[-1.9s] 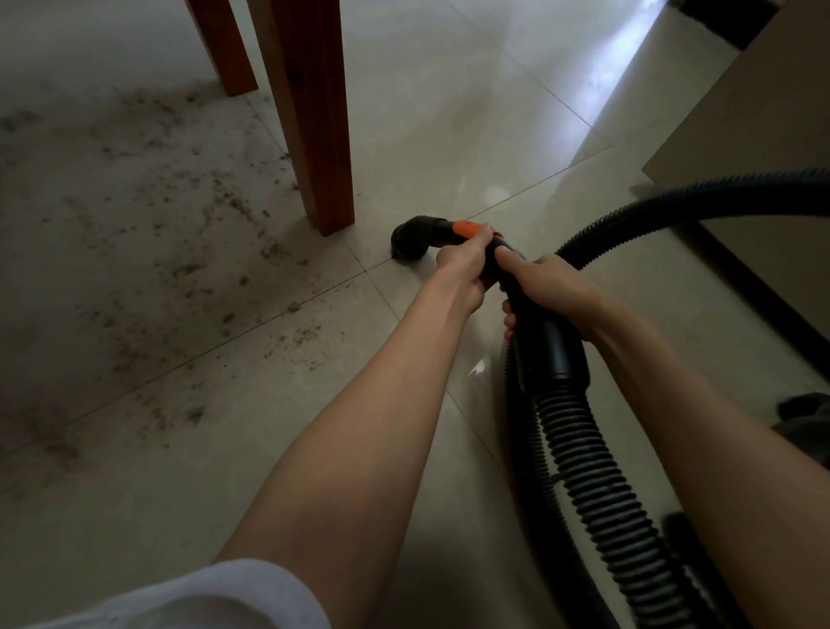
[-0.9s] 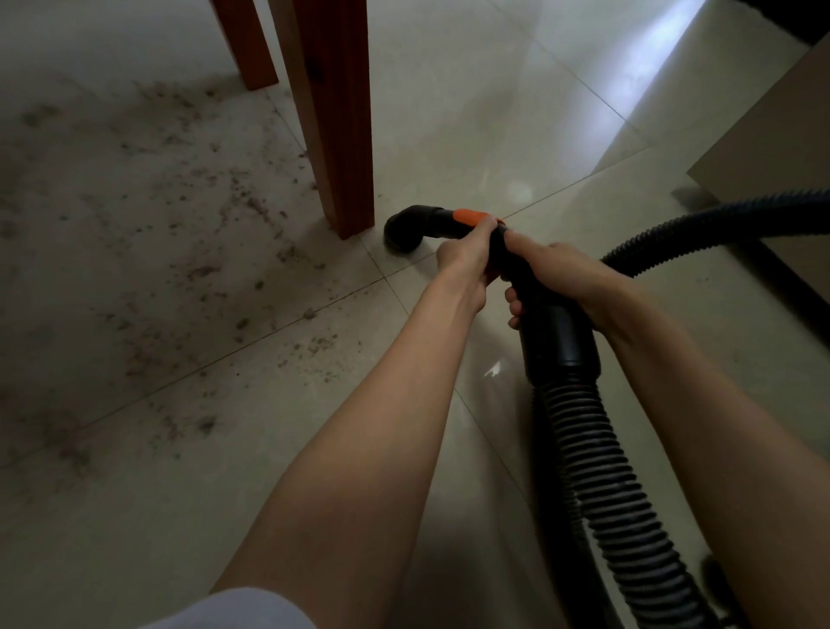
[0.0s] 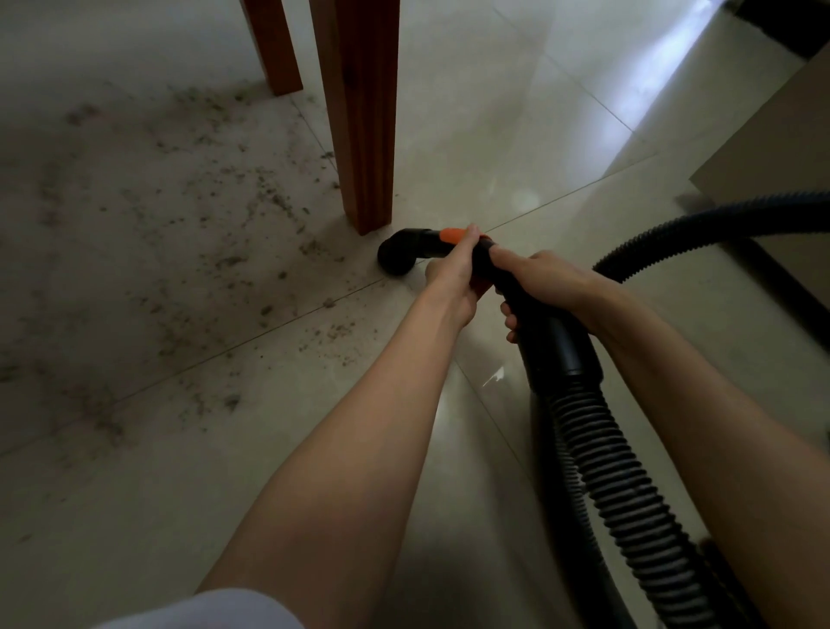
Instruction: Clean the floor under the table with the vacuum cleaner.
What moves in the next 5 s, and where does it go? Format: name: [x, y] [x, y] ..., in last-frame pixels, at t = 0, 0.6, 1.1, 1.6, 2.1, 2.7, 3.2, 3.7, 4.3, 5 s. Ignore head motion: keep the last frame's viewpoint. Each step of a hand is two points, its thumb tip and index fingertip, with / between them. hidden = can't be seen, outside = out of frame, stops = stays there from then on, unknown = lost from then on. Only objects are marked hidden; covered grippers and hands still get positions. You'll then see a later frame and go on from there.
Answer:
black vacuum wand with orange clip and hose: [503, 276] [501, 292] [500, 305] [597, 370] [640, 390] [612, 378] [605, 377] [579, 423] [492, 451] [491, 404]
left hand: [483, 234]/[487, 251] [471, 246]/[477, 265] [468, 256]/[480, 277] [538, 303]/[542, 330] [606, 324]/[601, 349] [573, 320]/[585, 345] [553, 313]/[571, 338] [521, 367]/[530, 385] [424, 380]/[441, 398] [438, 333]/[461, 354]
right hand: [483, 252]/[491, 291] [477, 267]/[490, 307] [477, 282]/[489, 320] [582, 352]/[589, 395] [631, 368]/[637, 407] [604, 349]/[607, 399] [589, 349]/[595, 395] [548, 403]/[560, 438] [445, 420]/[467, 462] [454, 368]/[471, 415]

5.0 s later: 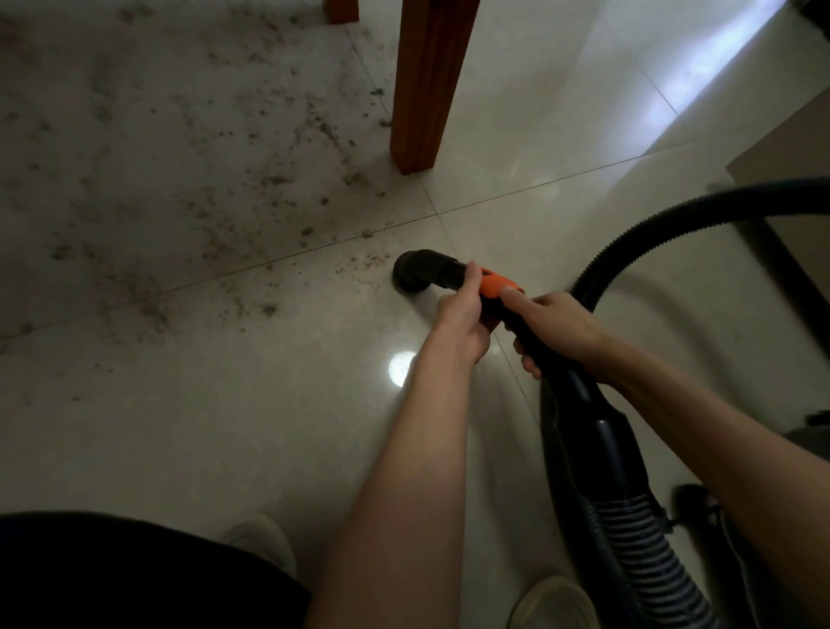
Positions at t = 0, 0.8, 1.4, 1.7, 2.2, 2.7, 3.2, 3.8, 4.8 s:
black vacuum wand with orange clip and hose: [521, 329] [506, 303] [493, 288] [500, 268] [489, 243] [476, 247] [468, 237] [450, 226] [396, 227]
left hand: [479, 263]/[497, 287] [459, 258]/[476, 275] [453, 241]/[469, 260] [471, 223]/[476, 242] [467, 205]/[469, 224] [450, 212]/[449, 233] [445, 198]/[446, 222] [430, 184]/[435, 203] [391, 168]/[399, 194]
right hand: [497, 289]/[504, 334] [474, 271]/[478, 313] [466, 257]/[471, 296] [477, 236]/[480, 276] [470, 211]/[469, 249] [448, 216]/[449, 258] [448, 205]/[448, 246] [431, 190]/[431, 228] [391, 190]/[387, 224]

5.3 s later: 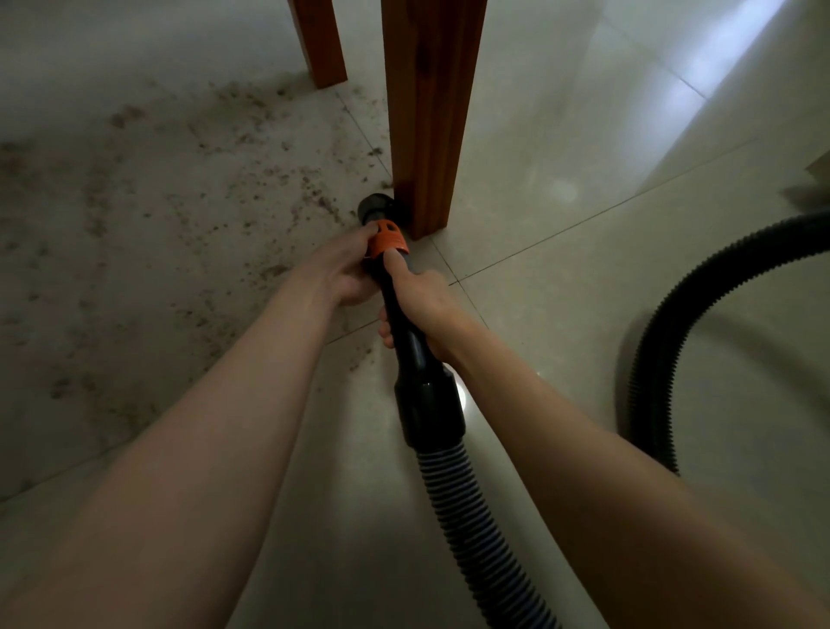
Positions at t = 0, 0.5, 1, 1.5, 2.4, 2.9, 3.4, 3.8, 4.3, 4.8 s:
black vacuum wand with orange clip and hose: [393, 298] [458, 318] [485, 328] [469, 327] [449, 305] [426, 291] [436, 291] [451, 299] [410, 292] [435, 299]
left hand: [384, 225]/[394, 250] [437, 254]/[449, 277] [462, 277]/[455, 292] [447, 263]/[445, 281] [434, 250]/[424, 262] [411, 241]/[410, 255] [410, 245]/[408, 265] [418, 255]/[416, 276] [382, 243]/[387, 256] [402, 252]/[408, 268]
right hand: [382, 254]/[381, 295] [447, 278]/[425, 325] [463, 297]/[445, 343] [446, 302]/[452, 332] [430, 271]/[433, 308] [405, 259]/[410, 294] [410, 270]/[421, 307] [422, 278]/[435, 318] [380, 261]/[392, 299] [406, 269]/[419, 311]

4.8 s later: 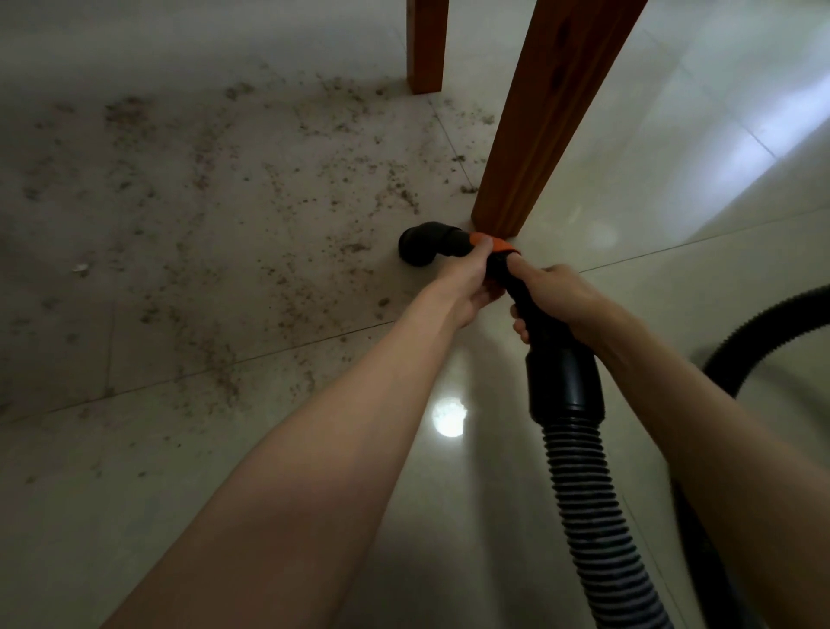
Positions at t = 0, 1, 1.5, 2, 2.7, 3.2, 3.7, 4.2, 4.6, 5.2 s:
black vacuum wand with orange clip and hose: [517, 291] [540, 312] [575, 335] [564, 360] [620, 431] [609, 504] [604, 470] [568, 456] [558, 457] [551, 474]
left hand: [494, 245]/[490, 262] [506, 261]/[505, 283] [536, 281]/[534, 309] [519, 297]/[520, 323] [578, 350]/[585, 371] [579, 418]/[588, 431] [563, 393]/[565, 407] [508, 373]/[531, 391] [486, 366]/[518, 383] [460, 359]/[495, 382]
right hand: [502, 258]/[505, 297] [522, 280]/[526, 320] [554, 306]/[556, 348] [544, 323]/[549, 371] [608, 396]/[597, 429] [605, 482]/[594, 496] [565, 400]/[553, 438] [527, 381]/[529, 439] [520, 382]/[524, 438] [506, 394]/[499, 446]

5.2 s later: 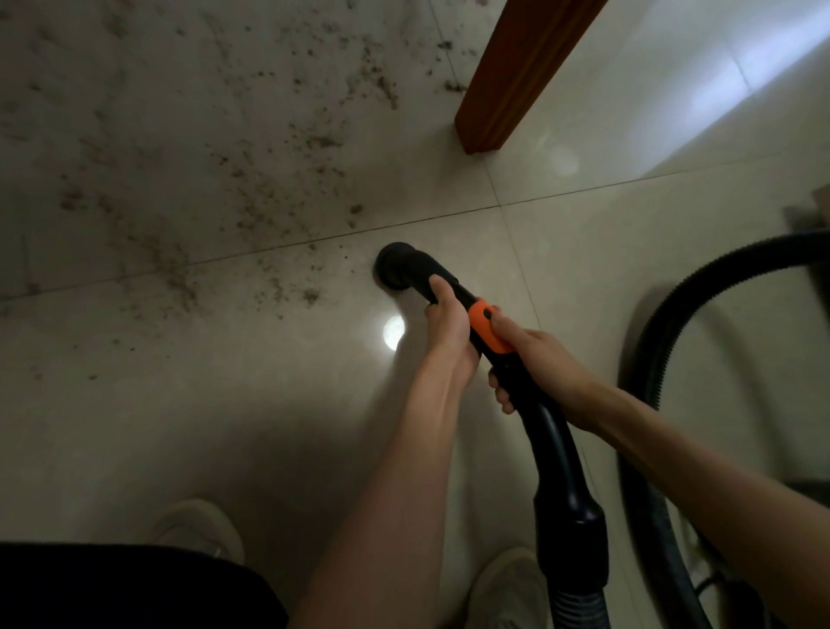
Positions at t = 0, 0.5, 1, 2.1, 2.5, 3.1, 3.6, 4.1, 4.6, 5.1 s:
black vacuum wand with orange clip and hose: [517, 383] [488, 382] [483, 348] [462, 314] [473, 344] [480, 369] [462, 336] [462, 365] [486, 348] [471, 380]
left hand: [440, 274]/[470, 299] [414, 280]/[441, 301] [414, 243]/[441, 268] [401, 213]/[432, 240] [404, 255]/[437, 275] [394, 286]/[424, 303] [382, 236]/[416, 260] [359, 283]/[397, 301] [396, 257]/[431, 278] [357, 306]/[397, 318]
right hand: [488, 310]/[474, 358] [452, 312]/[455, 361] [450, 272]/[449, 325] [434, 241]/[432, 290] [438, 280]/[441, 334] [432, 312]/[445, 365] [413, 268]/[420, 322] [396, 302]/[414, 361] [433, 287]/[445, 340] [396, 321]/[421, 376]

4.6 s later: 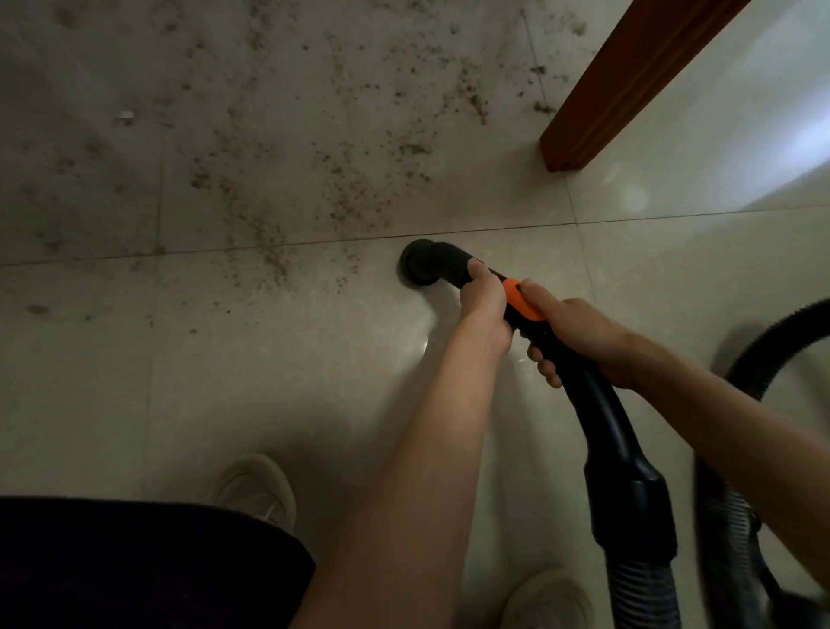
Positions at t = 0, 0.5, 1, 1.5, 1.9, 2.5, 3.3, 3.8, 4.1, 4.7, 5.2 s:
black vacuum wand with orange clip and hose: [556, 351] [538, 380] [576, 349] [494, 362] [498, 342] [468, 339] [448, 346] [427, 365] [431, 340] [398, 347] [368, 333]
left hand: [477, 255]/[504, 281] [434, 296]/[467, 315] [510, 245]/[535, 276] [403, 271]/[440, 293] [418, 245]/[451, 270] [384, 248]/[419, 270] [369, 249]/[411, 273] [332, 278]/[378, 303] [341, 252]/[385, 283] [312, 251]/[353, 277] [279, 249]/[329, 273]
right hand: [513, 284]/[517, 337] [474, 311]/[490, 367] [543, 277]/[542, 332] [437, 289]/[447, 345] [451, 269]/[459, 323] [413, 266]/[424, 318] [398, 274]/[409, 321] [364, 302]/[385, 350] [373, 278]/[393, 327] [332, 278]/[353, 328] [293, 273]/[323, 320]

